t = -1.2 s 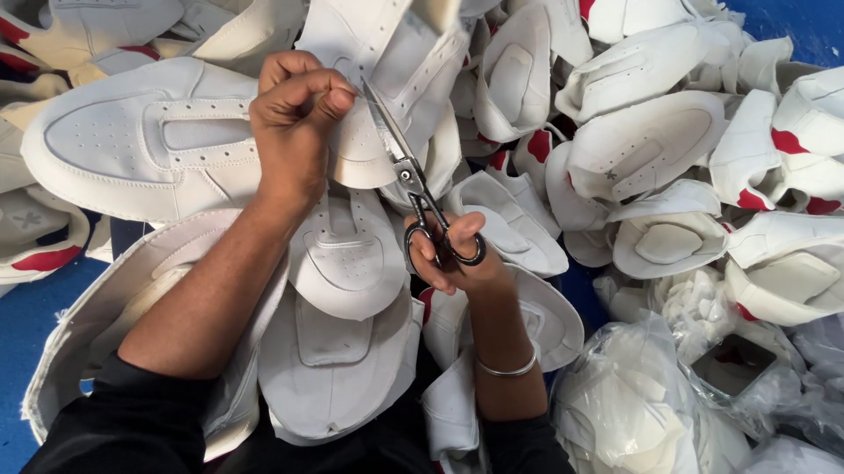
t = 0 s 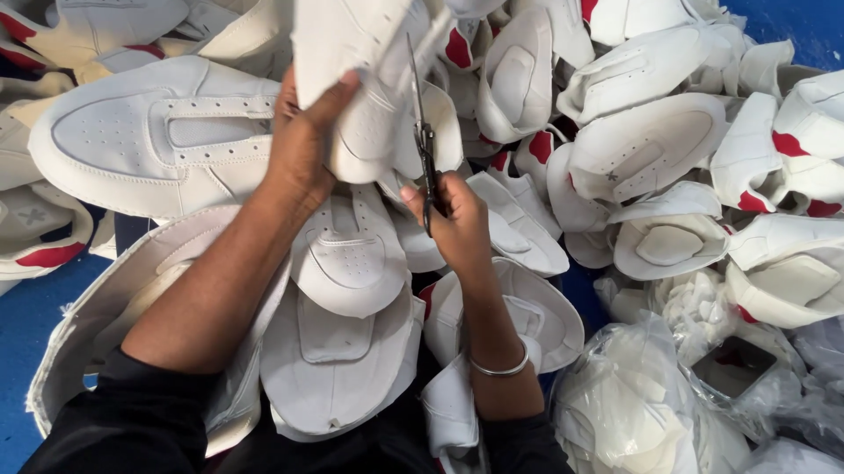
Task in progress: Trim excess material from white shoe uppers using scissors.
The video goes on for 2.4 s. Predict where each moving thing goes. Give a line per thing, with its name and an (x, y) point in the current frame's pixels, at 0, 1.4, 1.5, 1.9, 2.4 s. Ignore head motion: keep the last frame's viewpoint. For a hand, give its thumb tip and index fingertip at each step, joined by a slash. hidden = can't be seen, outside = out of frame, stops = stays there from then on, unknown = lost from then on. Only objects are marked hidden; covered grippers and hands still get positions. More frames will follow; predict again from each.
black-handled metal scissors: (425, 140) (479, 133) (488, 129) (506, 132) (500, 203)
white shoe upper: (365, 72) (394, 86) (407, 90) (401, 89) (492, 115)
left hand: (353, 80)/(339, 48) (366, 92)/(361, 47) (360, 90)/(362, 49) (361, 89)/(361, 41) (430, 249)/(482, 183)
right hand: (408, 189)/(423, 201) (446, 181)/(452, 192) (453, 181)/(455, 191) (471, 181)/(470, 195) (506, 188)/(479, 148)

